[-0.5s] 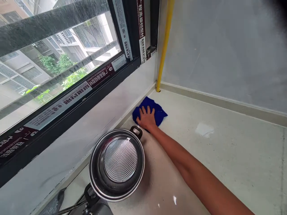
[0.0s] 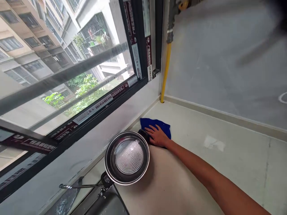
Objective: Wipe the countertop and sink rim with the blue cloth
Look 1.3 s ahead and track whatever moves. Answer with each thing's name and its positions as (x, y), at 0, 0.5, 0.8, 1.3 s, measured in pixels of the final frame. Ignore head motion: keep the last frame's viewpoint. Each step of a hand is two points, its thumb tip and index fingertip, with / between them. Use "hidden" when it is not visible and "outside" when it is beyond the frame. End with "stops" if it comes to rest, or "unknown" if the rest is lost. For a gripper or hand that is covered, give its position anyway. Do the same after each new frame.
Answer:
blue cloth: (156, 130) (176, 169) (175, 203) outside
right hand: (149, 138)/(144, 132) (165, 176)/(161, 161) (162, 212)/(159, 191) (174, 205)/(163, 188)

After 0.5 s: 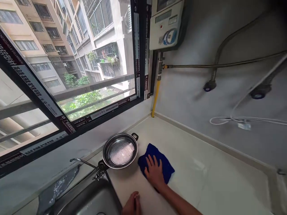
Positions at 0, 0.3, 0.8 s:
blue cloth: (156, 164) (152, 186) (151, 197)
left hand: (136, 198)/(138, 193) (137, 205)/(135, 193) outside/(138, 201)
right hand: (147, 168)/(146, 158) (142, 191)/(141, 178) (150, 186)/(144, 175)

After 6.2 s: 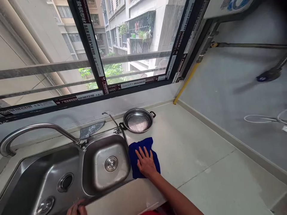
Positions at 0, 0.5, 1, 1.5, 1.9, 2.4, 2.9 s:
blue cloth: (144, 158) (162, 180) (193, 203) outside (244, 198) (234, 163) (198, 135)
right hand: (139, 160)/(135, 150) (160, 182)/(153, 170) (187, 202)/(180, 186) (224, 210)/(226, 194) (234, 188)/(239, 181) (224, 154)/(233, 152) (192, 131)/(196, 128)

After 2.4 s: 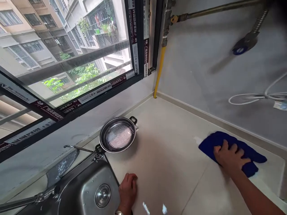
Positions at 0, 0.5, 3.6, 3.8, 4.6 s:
blue cloth: (231, 153) (187, 130) (153, 166) (152, 166) (181, 152)
right hand: (219, 146)/(226, 141) (180, 127)/(183, 123) unknown

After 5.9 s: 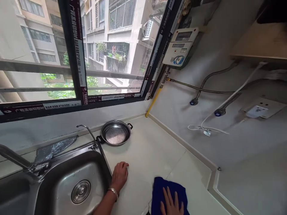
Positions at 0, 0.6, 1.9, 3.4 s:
blue cloth: (170, 198) (159, 198) (151, 153) (163, 180)
right hand: (161, 200)/(161, 188) (153, 195)/(150, 180) (146, 149)/(146, 142) (158, 173)/(162, 167)

